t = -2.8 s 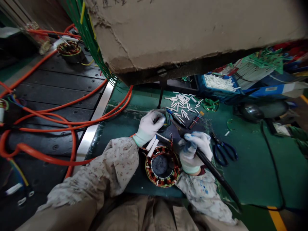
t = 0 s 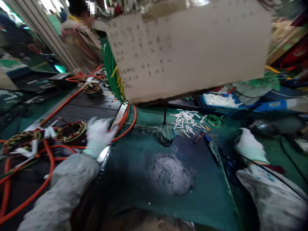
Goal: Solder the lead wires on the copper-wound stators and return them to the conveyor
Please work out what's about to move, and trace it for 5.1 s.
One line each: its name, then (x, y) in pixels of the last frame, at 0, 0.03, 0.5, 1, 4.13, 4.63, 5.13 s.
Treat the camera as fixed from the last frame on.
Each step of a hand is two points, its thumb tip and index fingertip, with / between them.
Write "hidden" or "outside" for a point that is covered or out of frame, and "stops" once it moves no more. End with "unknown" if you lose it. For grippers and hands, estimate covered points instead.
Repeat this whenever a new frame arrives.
copper-wound stator with orange cable: (93, 90) (93, 90) (93, 90) (93, 90) (141, 165) (161, 168) (174, 173)
black corded soldering iron: (239, 140) (237, 139) (181, 139) (202, 138) (158, 159) (160, 157) (163, 154)
left hand: (119, 127)/(116, 123) (126, 129)/(124, 125) (178, 150)/(175, 124) (174, 143)/(170, 126) (138, 160)/(130, 153) (151, 159)/(149, 154) (153, 151)/(159, 141)
right hand: (237, 134)/(240, 129) (237, 134)/(240, 129) (177, 138)/(174, 137) (195, 134)/(201, 127) (149, 162)/(152, 157) unknown

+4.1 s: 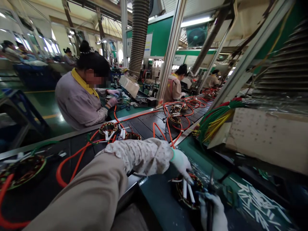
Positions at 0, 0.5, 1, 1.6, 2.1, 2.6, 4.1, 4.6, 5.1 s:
copper-wound stator with orange cable: (188, 191) (211, 215) outside stops
black corded soldering iron: (210, 202) (217, 202) (224, 201) (257, 210) (286, 221) (274, 214) (241, 217) outside (264, 216)
left hand: (189, 184)/(182, 172) (203, 195)/(198, 189) (219, 187)/(219, 186) (233, 200)/(230, 200) (229, 192)/(229, 191) (230, 192)/(232, 192) (228, 198)/(221, 199) (228, 195)/(222, 193) (233, 190)/(229, 187)

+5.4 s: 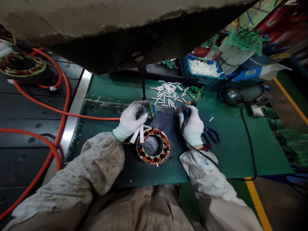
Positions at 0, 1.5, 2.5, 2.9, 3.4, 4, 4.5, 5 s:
black corded soldering iron: (186, 117) hidden (155, 120) (162, 126) (181, 147) (165, 128) (162, 123) (182, 147)

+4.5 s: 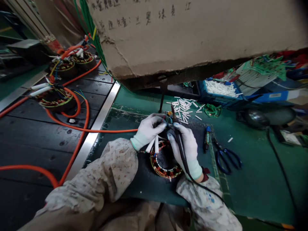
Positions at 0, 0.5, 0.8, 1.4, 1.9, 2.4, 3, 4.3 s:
black corded soldering iron: (178, 135) (199, 161) (200, 163) (170, 125) (173, 128) (200, 159) (198, 160) (197, 157)
right hand: (173, 136)/(175, 127) (191, 153)/(184, 147) (188, 154)/(183, 146) (167, 125)/(164, 114) (168, 126)/(167, 117) (192, 150)/(185, 145) (189, 149)/(182, 144) (188, 145)/(183, 143)

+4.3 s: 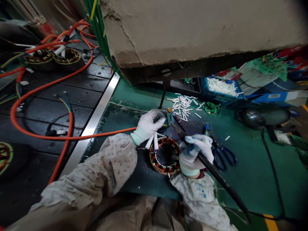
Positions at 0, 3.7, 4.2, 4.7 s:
copper-wound stator with orange cable: (67, 60) (42, 68) (144, 133) (163, 166)
black corded soldering iron: (198, 155) (189, 120) (196, 116) (200, 155)
left hand: (163, 119)/(163, 119) (66, 53)/(60, 49) (142, 141)/(148, 119) (147, 146)/(145, 134)
right hand: (189, 143)/(184, 140) (184, 117)/(186, 113) (192, 115)/(195, 109) (179, 154)/(182, 153)

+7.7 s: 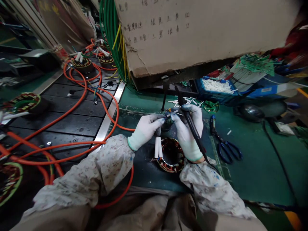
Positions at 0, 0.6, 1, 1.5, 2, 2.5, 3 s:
black corded soldering iron: (188, 119) (180, 121) (182, 120) (173, 122) (171, 128) (201, 155) (225, 110)
left hand: (167, 120)/(168, 120) (168, 129)/(167, 130) (166, 125)/(166, 129) (161, 126)/(159, 127) (160, 124)/(157, 127) (163, 122)/(162, 121) (165, 123)/(164, 122)
right hand: (173, 115)/(183, 109) (167, 120)/(174, 111) (168, 120)/(177, 110) (159, 131)/(170, 113) (163, 124)/(164, 120) (194, 147)/(198, 147) (221, 111)/(228, 105)

